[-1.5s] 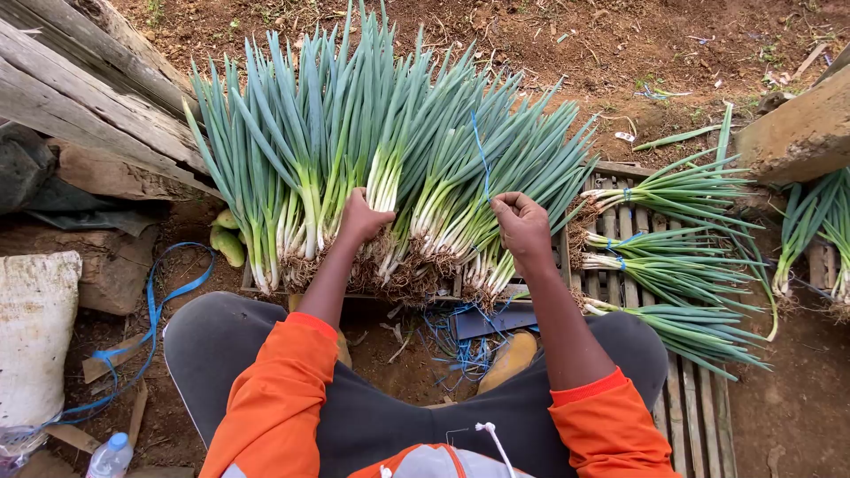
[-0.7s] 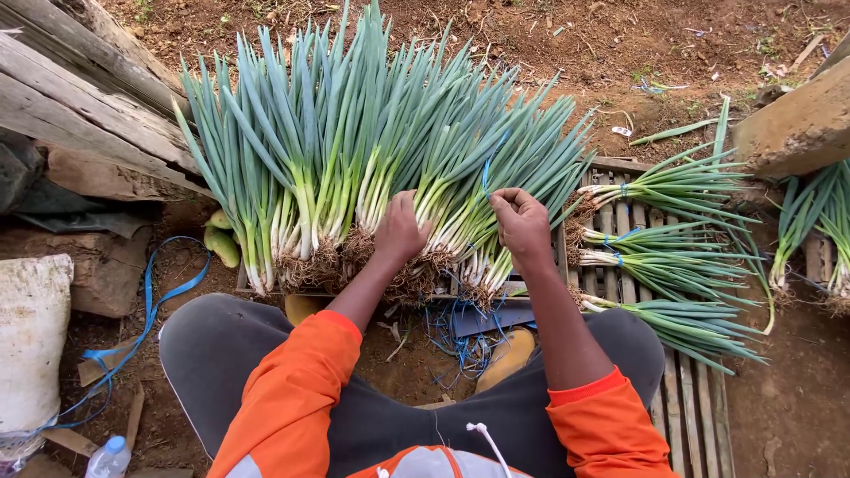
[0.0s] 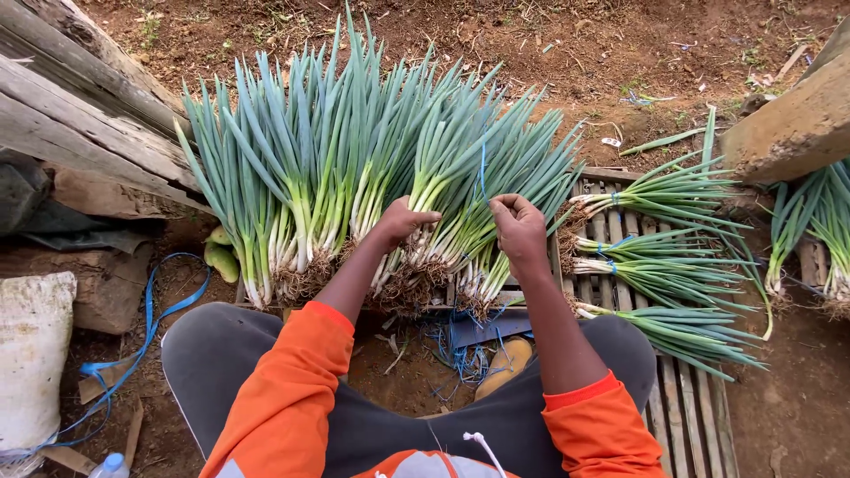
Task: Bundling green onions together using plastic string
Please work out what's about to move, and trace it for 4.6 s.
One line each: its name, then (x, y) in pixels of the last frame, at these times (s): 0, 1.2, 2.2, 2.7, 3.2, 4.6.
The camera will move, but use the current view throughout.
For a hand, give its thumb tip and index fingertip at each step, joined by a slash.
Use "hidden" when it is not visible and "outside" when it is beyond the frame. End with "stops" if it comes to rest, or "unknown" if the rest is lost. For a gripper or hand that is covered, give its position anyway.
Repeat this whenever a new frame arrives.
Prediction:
bunch of green onions: (432, 173) (409, 161) (438, 176) (429, 164) (414, 167) (353, 161)
short blue plastic string: (483, 173) (466, 187) (439, 234) hidden hidden (416, 214)
left hand: (429, 216)/(416, 211) (435, 215)/(426, 231) (436, 239)/(437, 226) (439, 237)/(409, 252) (434, 224)/(409, 246) (409, 195)/(431, 212)
right hand: (495, 203)/(490, 204) (460, 208)/(460, 211) (435, 242)/(430, 249) (439, 233)/(429, 227) (434, 233)/(432, 234) (417, 226)/(413, 227)

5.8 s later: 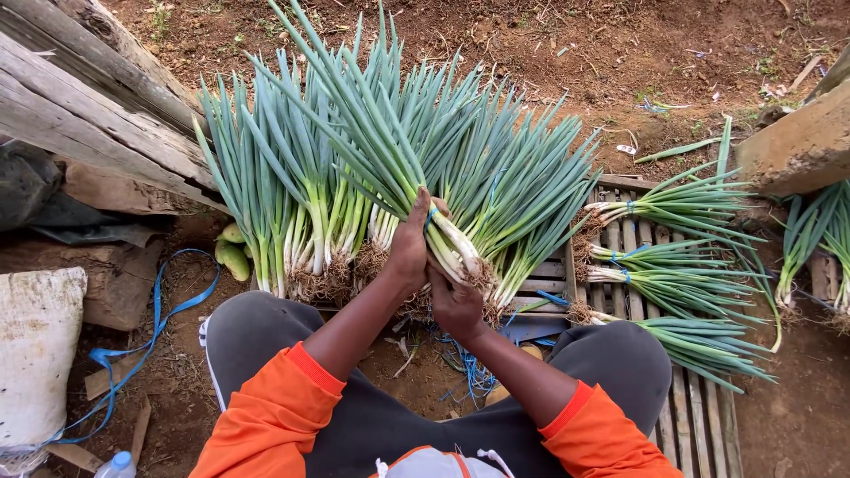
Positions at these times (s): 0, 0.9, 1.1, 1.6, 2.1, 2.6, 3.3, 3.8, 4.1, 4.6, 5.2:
bunch of green onions: (389, 166) (439, 179) (442, 179) (440, 179) (442, 187) (440, 188) (470, 182) (453, 187) (458, 186) (459, 188) (466, 187)
short blue plastic string: (430, 218) hidden hidden hidden hidden hidden hidden (494, 201) (443, 215) (440, 226) (455, 229)
left hand: (420, 189)/(445, 213) (479, 232)/(465, 240) (476, 247)/(453, 254) (467, 244)/(441, 259) (464, 251)/(435, 261) (451, 239)/(417, 229) (457, 246)/(454, 233) (448, 242)/(445, 249) (447, 231)/(446, 237) (442, 233)/(447, 229) (447, 235)/(458, 218)
right hand: (435, 274)/(422, 256) (450, 250)/(447, 249) (461, 248)/(456, 249) (464, 243)/(458, 246) (460, 248)/(454, 246) (457, 246)/(456, 243) (462, 243)/(459, 241) (489, 222)/(498, 206) (449, 252)/(450, 233) (454, 237)/(451, 237) (459, 232)/(459, 234)

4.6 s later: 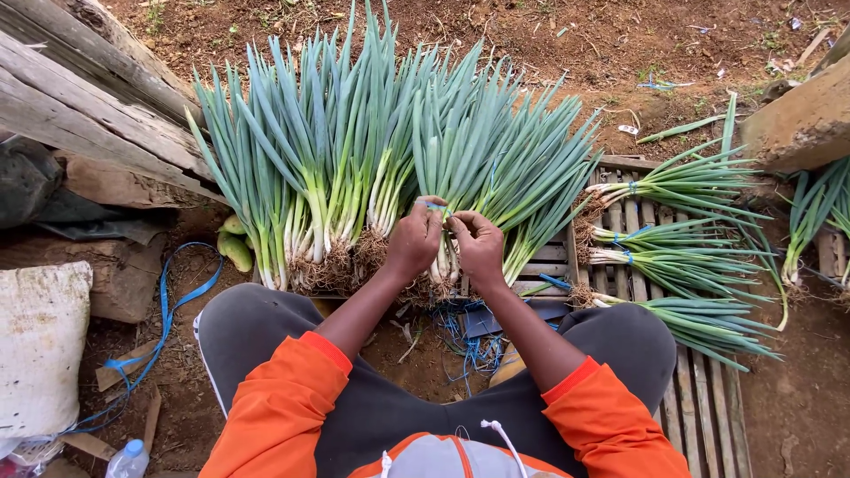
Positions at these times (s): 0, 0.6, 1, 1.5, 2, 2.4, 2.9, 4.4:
bunch of green onions: (454, 167) (461, 167) (457, 169) (453, 165) (453, 165) (460, 168) (468, 167) (416, 151)
short blue plastic string: (436, 207) (451, 209) hidden hidden hidden (444, 213) (451, 213) (416, 207)
left hand: (438, 213)/(443, 209) (442, 216)/(453, 198) (446, 220)/(444, 201) (448, 206)/(449, 195) (455, 221)/(448, 200) (448, 221)/(451, 207) (451, 219)/(450, 214) (407, 213)/(408, 218)
right hand: (450, 218)/(448, 218) (456, 213)/(455, 215) (447, 222)/(445, 222) (442, 221)/(437, 222) (448, 222)/(436, 226) (449, 216)/(445, 216) (451, 216)/(448, 214) (419, 202)/(414, 205)

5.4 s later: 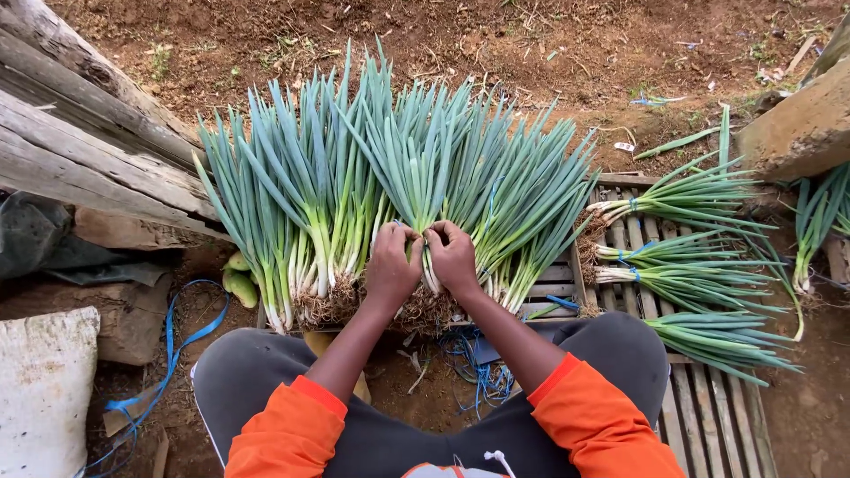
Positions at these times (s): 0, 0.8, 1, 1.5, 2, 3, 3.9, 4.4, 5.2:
left hand: (421, 242)/(416, 241) (430, 239)/(427, 237) (427, 238)/(427, 236) (427, 238)/(432, 237) (420, 232)/(425, 234) (412, 227)/(417, 222) (415, 235)/(414, 241) stops
right hand: (427, 232)/(423, 234) (434, 228)/(430, 227) (434, 227)/(433, 221) (440, 237)/(441, 233) (429, 241)/(432, 235) (447, 236)/(438, 241) (443, 237)/(434, 233) (441, 231)/(436, 236) (438, 243)/(435, 234)

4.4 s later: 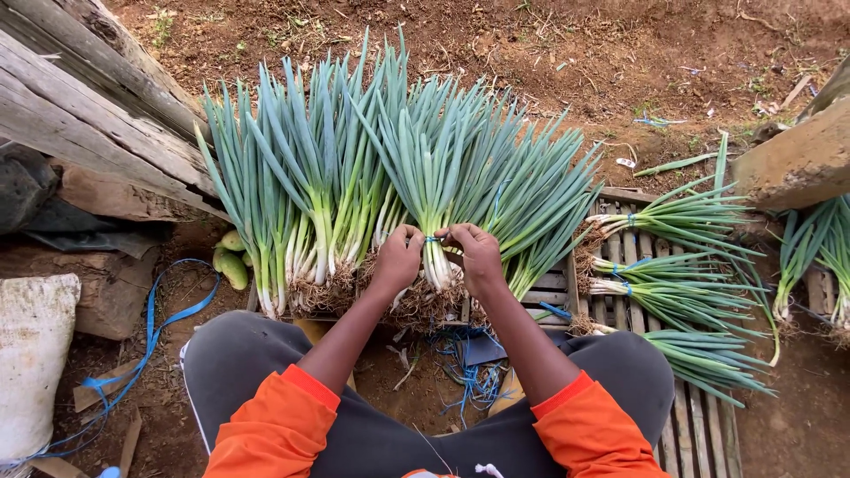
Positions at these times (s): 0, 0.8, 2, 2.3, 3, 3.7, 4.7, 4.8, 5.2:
left hand: (419, 237)/(423, 242) (417, 232)/(419, 237) (419, 232)/(416, 237) (429, 233)/(420, 234) (437, 233)/(430, 226) (439, 247)/(440, 233) (434, 243)/(431, 241) stops
right hand: (450, 229)/(444, 234) (444, 240)/(442, 231) (434, 234)/(434, 230) (434, 240)/(437, 231) (430, 247)/(428, 244) (441, 239)/(437, 237) stops

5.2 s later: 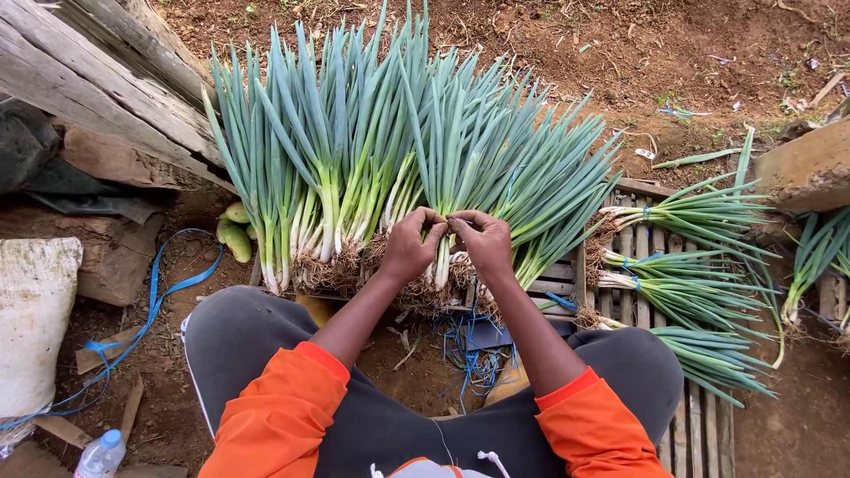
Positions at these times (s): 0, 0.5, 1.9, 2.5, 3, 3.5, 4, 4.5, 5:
bunch of green onions: (449, 174) (452, 175) (451, 179) (452, 181) (452, 179) (450, 177) (448, 176) (537, 197) (638, 206)
short blue plastic string: (450, 223) (450, 227) (447, 233) (448, 236) (447, 231) (444, 228) (442, 230) (472, 272) (548, 234)
left hand: (446, 226)/(442, 225) (445, 224)/(445, 222) (445, 229)/(447, 231) (443, 230)/(443, 232) (438, 225)/(438, 230) (432, 220)/(433, 224) (458, 227)/(426, 216) (475, 291)/(479, 241) (470, 257)/(469, 258)
right hand: (451, 220)/(450, 216) (456, 231)/(460, 223) (452, 236)/(455, 233) (458, 239)/(458, 238) (460, 243)/(463, 246) (457, 244)/(457, 242) (458, 235)/(459, 223) (482, 229)/(494, 226) (601, 195)/(587, 198)

